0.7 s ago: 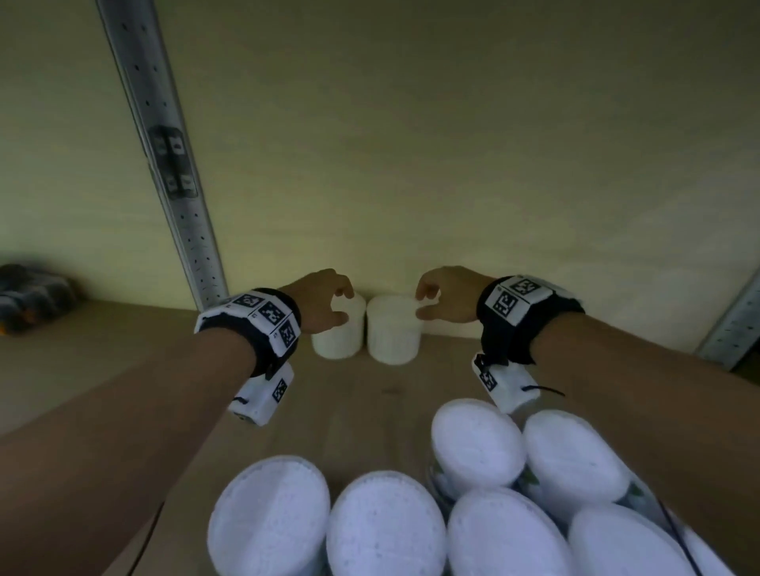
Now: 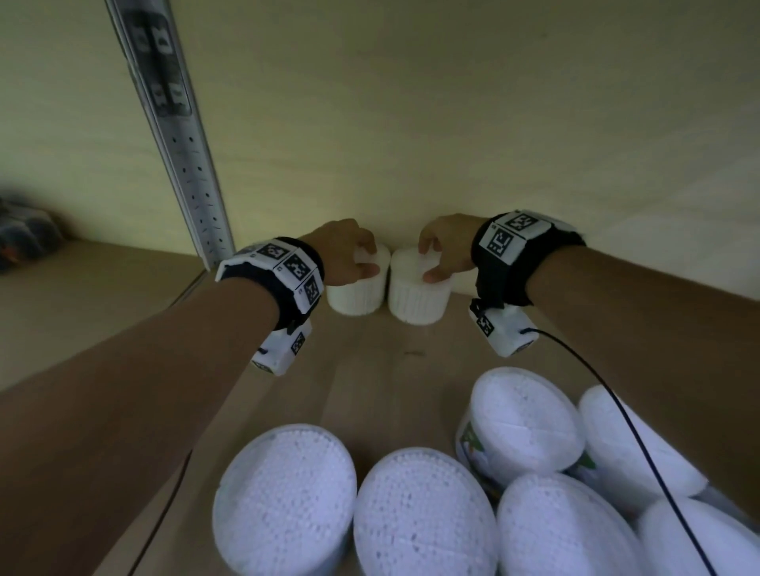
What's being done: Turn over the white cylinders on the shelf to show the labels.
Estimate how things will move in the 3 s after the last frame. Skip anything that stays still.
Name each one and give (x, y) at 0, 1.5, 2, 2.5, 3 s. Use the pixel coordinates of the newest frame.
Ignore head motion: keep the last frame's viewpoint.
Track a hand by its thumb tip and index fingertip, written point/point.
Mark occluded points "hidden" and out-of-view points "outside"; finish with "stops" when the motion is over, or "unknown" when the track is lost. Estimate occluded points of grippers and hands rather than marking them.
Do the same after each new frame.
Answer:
right hand: (419, 272)/(423, 245) (403, 268)/(431, 253) (438, 267)/(410, 246) (416, 272)/(425, 242) (418, 273)/(427, 242)

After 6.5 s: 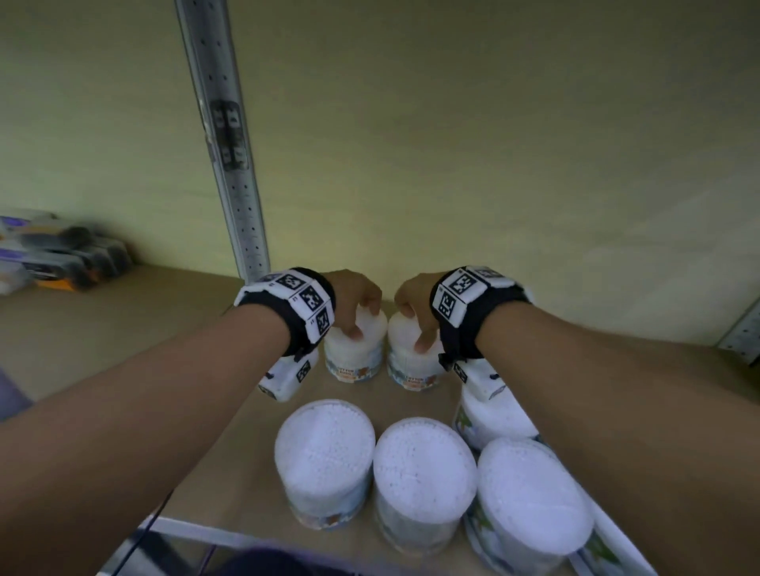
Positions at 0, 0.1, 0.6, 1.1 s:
white cotton swab tub: (354, 349) (349, 360) (341, 386) (348, 388)
white cotton swab tub: (414, 355) (412, 366) (412, 396) (414, 396)
left hand: (364, 337)/(375, 310) (359, 350)/(369, 320) (349, 389)/(365, 350) (358, 375)/(371, 343)
right hand: (419, 339)/(408, 314) (418, 352)/(407, 326) (414, 404)/(416, 362) (408, 400)/(414, 366)

